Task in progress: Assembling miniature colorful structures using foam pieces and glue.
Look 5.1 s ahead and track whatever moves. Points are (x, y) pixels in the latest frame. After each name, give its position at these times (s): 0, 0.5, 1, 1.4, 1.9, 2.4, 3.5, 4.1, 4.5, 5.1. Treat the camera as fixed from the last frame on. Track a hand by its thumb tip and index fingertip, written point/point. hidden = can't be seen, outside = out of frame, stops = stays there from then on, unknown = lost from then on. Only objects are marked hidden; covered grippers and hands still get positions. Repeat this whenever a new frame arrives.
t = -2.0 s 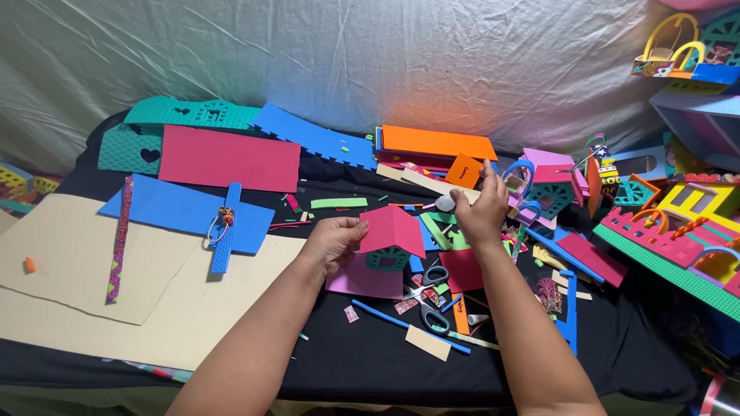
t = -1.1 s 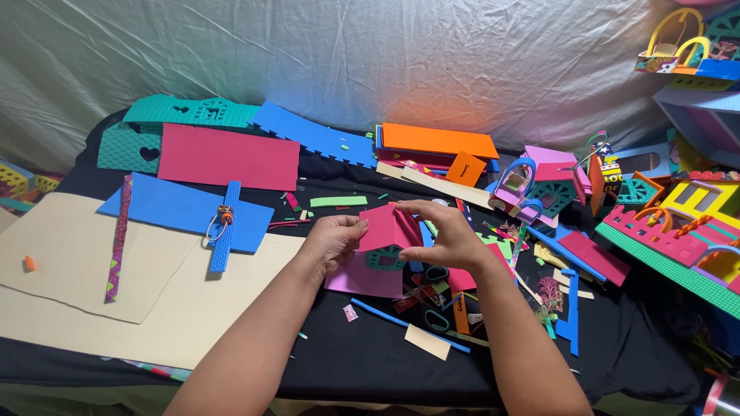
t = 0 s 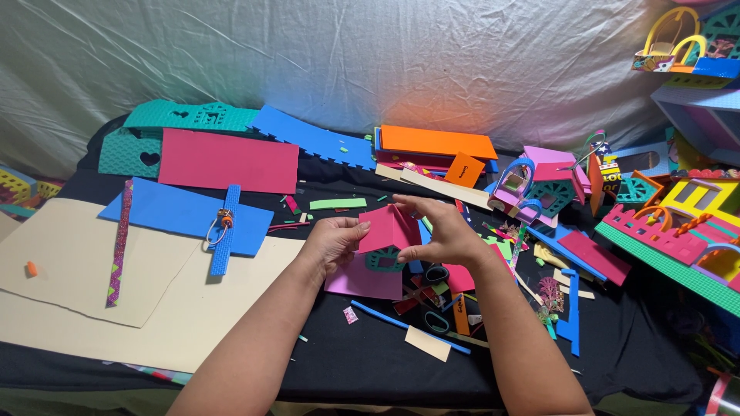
left hand: (373, 224)/(366, 226) (374, 225)/(367, 227) (372, 224)/(366, 225) (373, 221)/(368, 222) (387, 237)/(383, 200) (393, 249)/(392, 211) (391, 247)/(396, 211) (391, 249)/(396, 213) (388, 244)/(397, 217) (393, 242)/(395, 209)
right hand: (394, 261)/(394, 196) (398, 261)/(390, 201) (400, 262)/(390, 201) (399, 264)/(396, 194) (398, 263)/(399, 203) (397, 260)/(398, 208) (393, 258)/(399, 205) (394, 258)/(400, 209) (394, 256)/(403, 221) (393, 257)/(399, 206)

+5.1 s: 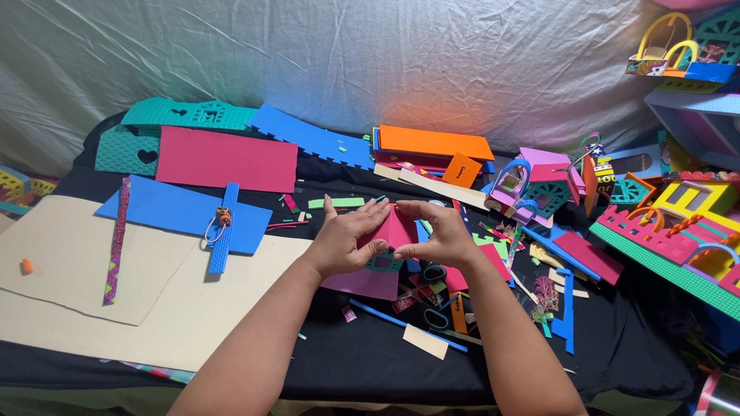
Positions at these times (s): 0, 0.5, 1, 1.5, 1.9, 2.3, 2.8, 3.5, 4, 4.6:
left hand: (391, 242)/(394, 210) (391, 242)/(393, 209) (351, 206)/(354, 202) (384, 223)/(370, 224) (390, 223)/(348, 206) (394, 222)/(350, 209) (377, 207)/(364, 211) (357, 201)/(358, 209) (377, 223)/(366, 232) (355, 213)/(346, 221)
right hand: (391, 256)/(397, 206) (391, 257)/(396, 209) (394, 259)/(397, 208) (392, 257)/(395, 208) (391, 235)/(393, 207) (391, 221)/(398, 202) (404, 200)/(401, 198) (419, 197)/(415, 197) (402, 227)/(402, 218) (430, 208)/(423, 201)

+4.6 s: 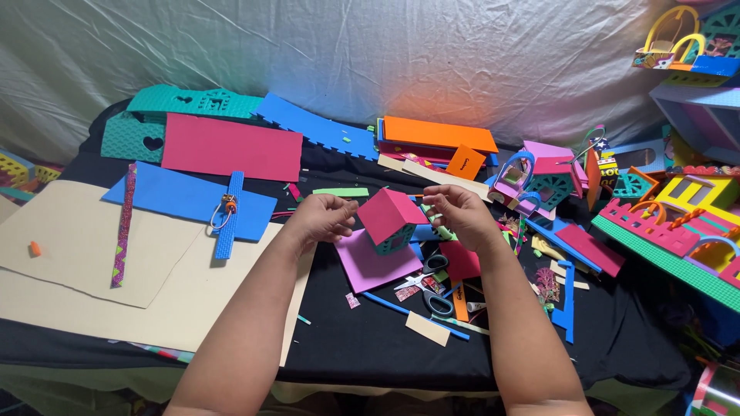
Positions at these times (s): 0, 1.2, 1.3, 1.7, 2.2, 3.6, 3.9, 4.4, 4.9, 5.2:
small teal foam house with red-pink roof and pink base: (388, 230) (388, 230) (388, 230) (385, 228) (392, 214) (386, 236) stops
blue foam strip with miniature hanging swing: (229, 214) (229, 214) (229, 214) (229, 214) (229, 214) (229, 214) (229, 214) (229, 214) (230, 208) (246, 203)
left hand: (360, 201)/(350, 209) (363, 285)/(354, 210) (360, 282)/(355, 217) (355, 263)/(350, 222) (347, 201)/(334, 205) (332, 201)/(326, 212) (322, 191)/(316, 205) (323, 201)/(329, 198) (238, 204)/(209, 196) (237, 215)/(233, 205)
right hand: (434, 197)/(427, 190) (432, 226)/(434, 179) (415, 238)/(414, 183) (390, 244)/(395, 182) (389, 226)/(418, 165) (461, 190)/(459, 189) (457, 191)/(456, 190) (454, 195)/(453, 192) stops

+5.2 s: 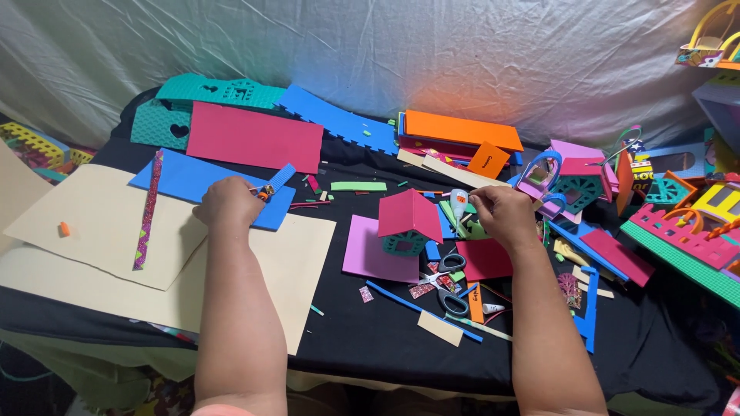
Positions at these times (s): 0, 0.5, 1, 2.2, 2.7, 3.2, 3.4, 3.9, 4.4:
blue foam strip with miniature hanging swing: (265, 193) (318, 167) (406, 207) (408, 206) (421, 188) (435, 190) (443, 189) (430, 193) (424, 184)
left hand: (256, 204)/(252, 194) (319, 184)/(311, 169) (382, 231)/(388, 214) (373, 200)/(384, 196) (382, 200)/(384, 199) (419, 237)/(418, 209) (419, 242)/(416, 212) (387, 202)/(388, 178) (374, 194)/(383, 170)
right hand: (473, 197)/(471, 193) (461, 183)/(458, 176) (394, 225)/(398, 213) (425, 235)/(446, 175) (429, 217)/(435, 208) (456, 202)/(458, 191) (469, 201)/(469, 188) (459, 200)/(454, 190) (474, 201)/(469, 182)

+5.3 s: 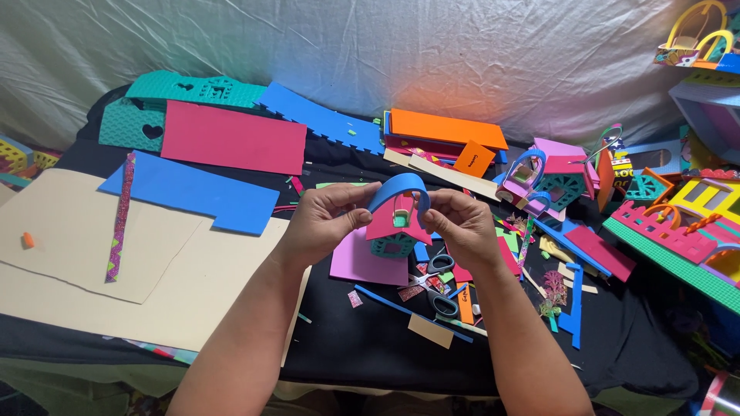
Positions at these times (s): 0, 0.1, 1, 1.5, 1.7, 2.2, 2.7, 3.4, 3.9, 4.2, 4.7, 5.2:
blue foam strip with miniature hanging swing: (401, 185) (402, 180) (388, 201) (352, 215) (344, 212) (352, 217) (352, 219) (353, 216) (343, 203) (350, 217) (355, 219) (356, 221)
left hand: (377, 216)/(383, 182) (377, 213)/(381, 181) (369, 232)/(380, 204) (341, 243)/(350, 218) (336, 242)/(343, 221) (342, 250)/(350, 229) (337, 246)/(350, 231) (341, 243)/(351, 228) (333, 231)/(338, 205) (347, 247)/(354, 223) (343, 247)/(355, 227) (345, 252)/(355, 230)
right hand: (425, 215)/(419, 199) (423, 215)/(417, 197) (397, 233)/(393, 203) (366, 242)/(362, 206) (357, 234)/(357, 207) (361, 241)/(369, 219) (358, 239)/(364, 210) (356, 232)/(362, 208) (347, 213)/(354, 196) (353, 230)/(357, 208) (358, 232)/(363, 210) (362, 238)/(361, 198)

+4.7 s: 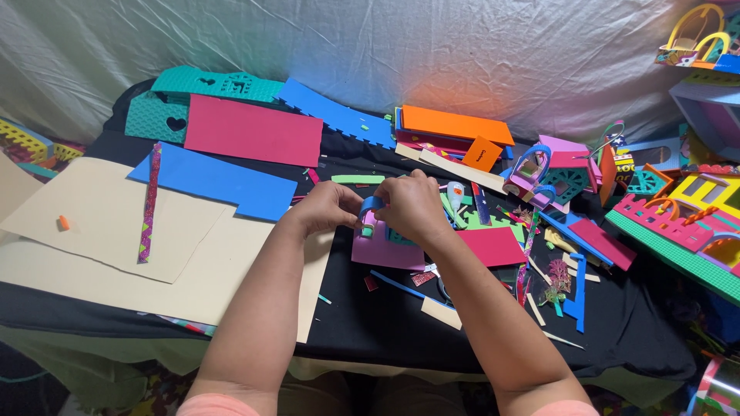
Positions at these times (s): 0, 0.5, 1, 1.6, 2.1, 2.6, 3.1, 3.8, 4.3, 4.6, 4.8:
blue foam strip with miniature hanging swing: (371, 205) (372, 207) (374, 207) (369, 201) (343, 166) (360, 132) (361, 121) (369, 129) (363, 164) (345, 169) (369, 171)
left hand: (360, 231)/(371, 212) (361, 236)/(370, 216) (365, 235)/(370, 216) (359, 227)/(369, 204) (317, 188)/(320, 165) (333, 164)/(330, 144) (335, 159)/(332, 142) (343, 166)/(340, 148) (328, 177)/(335, 155) (312, 176)/(321, 153) (331, 186)/(341, 162)
right hand: (374, 217)/(379, 197) (379, 222)/(378, 185) (481, 192)/(484, 182) (461, 197)/(461, 188) (462, 198)/(461, 191) (463, 198)/(464, 190) (461, 200)/(462, 191) (459, 202)/(459, 192) (459, 203)/(458, 192) (459, 201)/(459, 192) (468, 189)/(467, 184)

